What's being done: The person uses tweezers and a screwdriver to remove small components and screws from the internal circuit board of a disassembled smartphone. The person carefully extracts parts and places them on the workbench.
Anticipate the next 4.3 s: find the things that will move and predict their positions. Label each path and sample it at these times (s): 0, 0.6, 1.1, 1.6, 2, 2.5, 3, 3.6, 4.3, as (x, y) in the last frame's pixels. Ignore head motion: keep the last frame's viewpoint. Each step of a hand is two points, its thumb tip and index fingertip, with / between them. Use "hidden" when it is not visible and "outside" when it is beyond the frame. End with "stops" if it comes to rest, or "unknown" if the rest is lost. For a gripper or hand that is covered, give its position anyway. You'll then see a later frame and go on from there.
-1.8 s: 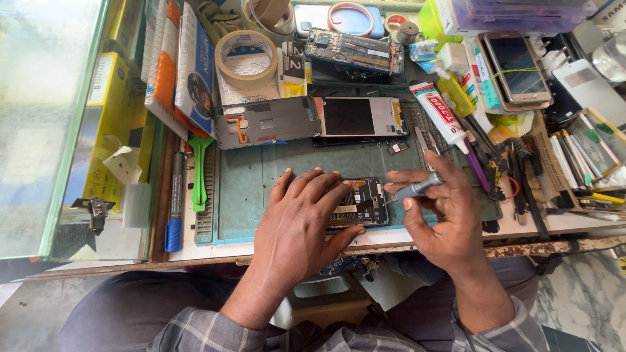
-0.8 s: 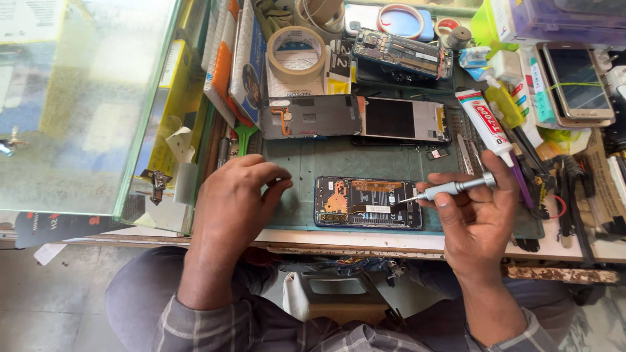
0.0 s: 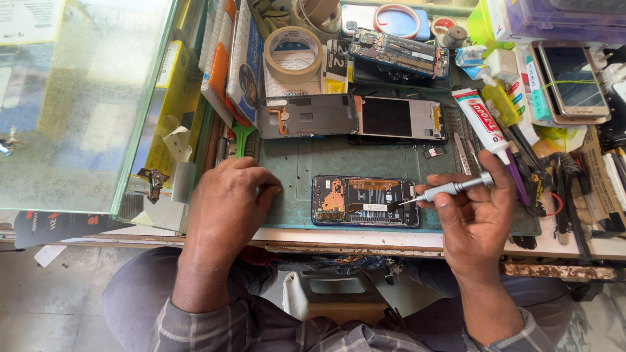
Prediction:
silver precision screwdriver: (448, 190) (448, 191) (453, 193) (455, 203) (453, 205) (454, 206) (446, 216) (447, 209) (447, 210)
left hand: (273, 192)/(273, 187) (267, 178)/(283, 159) (294, 174)/(292, 152) (352, 235)/(338, 166) stops
right hand: (439, 196)/(480, 153) (440, 197)/(478, 153) (444, 199)/(486, 156) (438, 211)/(479, 171) (435, 211)/(474, 177) (436, 211)/(475, 178) (419, 220)/(460, 194) (433, 214)/(453, 185) (450, 214)/(460, 188)

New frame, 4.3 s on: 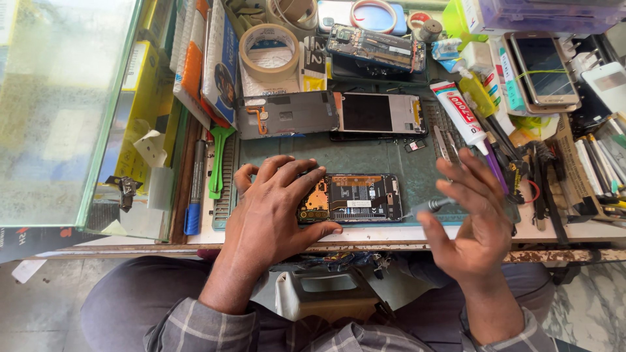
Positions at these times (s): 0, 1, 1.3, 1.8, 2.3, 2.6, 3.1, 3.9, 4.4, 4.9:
silver precision screwdriver: (429, 206) (432, 201) (441, 201) (425, 205) (428, 204) (439, 205) (403, 261) (411, 257) (404, 264) (416, 259)
left hand: (337, 232)/(319, 170) (337, 233)/(319, 170) (339, 234)/(323, 170) (377, 242)/(380, 229) (370, 239)/(374, 232) (370, 239)/(371, 230) (372, 259)/(367, 247) (362, 248)/(360, 247) (270, 183)/(274, 177) (270, 190)/(273, 181)
right hand: (433, 210)/(440, 184) (422, 209)/(447, 170) (432, 207)/(465, 168) (427, 208)/(457, 164) (438, 202)/(456, 160) (423, 220)/(427, 185) (379, 258)/(386, 247) (401, 258)/(402, 250) (383, 261)/(389, 255) (393, 257)/(400, 252)

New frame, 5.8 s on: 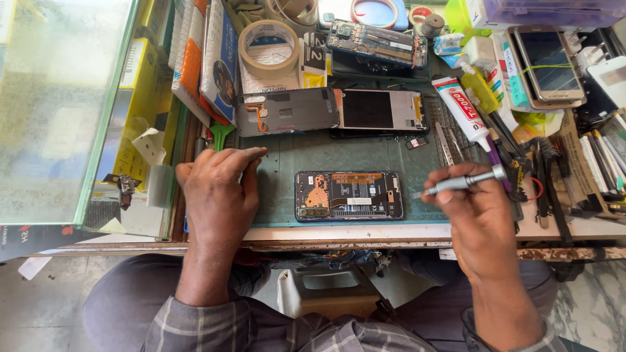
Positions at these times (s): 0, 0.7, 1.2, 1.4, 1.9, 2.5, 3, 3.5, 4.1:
silver precision screwdriver: (458, 183) (421, 197) (421, 196) (420, 197) (423, 206) (412, 202) (414, 201) (418, 197) (419, 199)
left hand: (254, 163)/(262, 153) (332, 230)/(318, 171) stops
right hand: (451, 187)/(451, 172) (402, 213)/(439, 167) (401, 212)/(440, 166) (399, 213)/(437, 169) (401, 213)/(430, 184) (417, 210)/(417, 177) (415, 207)/(418, 174) (408, 204)/(427, 166) (411, 205)/(430, 169)

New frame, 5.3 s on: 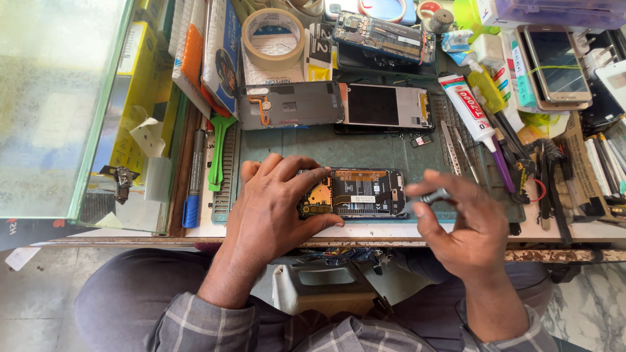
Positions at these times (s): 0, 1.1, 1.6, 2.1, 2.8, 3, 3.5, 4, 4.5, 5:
silver precision screwdriver: (430, 198) (427, 202) (429, 204) (429, 205) (430, 203) (452, 201) (408, 219) (433, 209) (419, 240) (411, 251)
left hand: (339, 226)/(325, 171) (338, 225)/(326, 171) (338, 225)/(326, 171) (339, 225)/(326, 171) (340, 226)/(326, 170) (339, 226)/(325, 170) (339, 226)/(324, 173) (339, 225)/(325, 172) (383, 243)/(381, 236) (378, 246)/(374, 241)
right hand: (410, 209)/(425, 177) (412, 213)/(426, 176) (415, 217)/(435, 178) (415, 215)/(437, 173) (425, 215)/(449, 170) (439, 208)/(462, 164) (401, 221)/(404, 208) (415, 213)/(417, 204) (397, 234)/(402, 228) (390, 240)/(395, 232)

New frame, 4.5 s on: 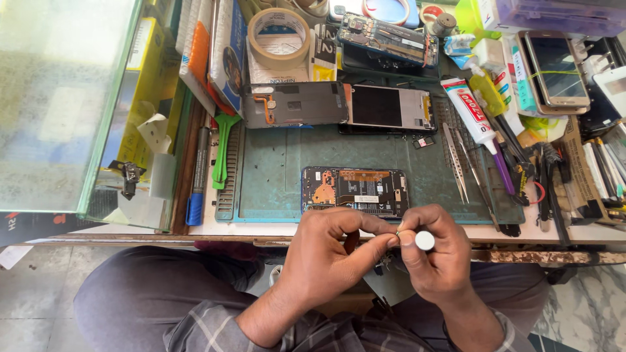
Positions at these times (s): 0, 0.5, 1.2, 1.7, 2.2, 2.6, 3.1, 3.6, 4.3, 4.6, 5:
silver precision screwdriver: (424, 241) (418, 251) (407, 261) (411, 259) (407, 261) (405, 270) (444, 269) (439, 270) (434, 260) (426, 268) (401, 274)
left hand: (391, 242)/(389, 236) (387, 246)/(382, 240) (384, 251)/(377, 251) (383, 253)/(377, 253) (385, 248)/(379, 249) (379, 240)/(376, 242) (389, 251)/(385, 248) (385, 249)/(383, 247) (386, 246)/(386, 248) (377, 246)/(370, 241) (373, 239)/(364, 244)
right hand: (403, 235)/(408, 228) (397, 240)/(402, 232) (387, 254)/(393, 244) (390, 249)/(394, 247) (385, 251)/(392, 242) (386, 254)/(393, 251) (397, 259)/(409, 246) (397, 252)/(402, 242) (400, 250)/(404, 240) (386, 249)/(394, 235) (368, 260)/(382, 239)

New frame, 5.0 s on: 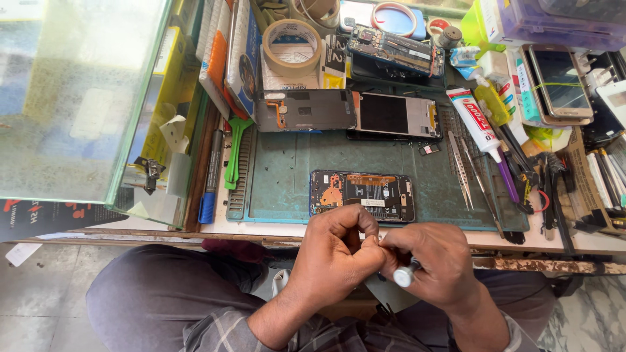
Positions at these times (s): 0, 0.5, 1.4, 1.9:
silver precision screwdriver: (406, 274) (399, 262) (330, 191) (327, 170)
left hand: (378, 239)/(370, 245) (383, 248)/(363, 247) (370, 326)/(363, 311) (369, 310)/(360, 291)
right hand: (373, 260)/(387, 240) (374, 253)/(386, 242) (325, 197)/(322, 181) (317, 171)/(305, 156)

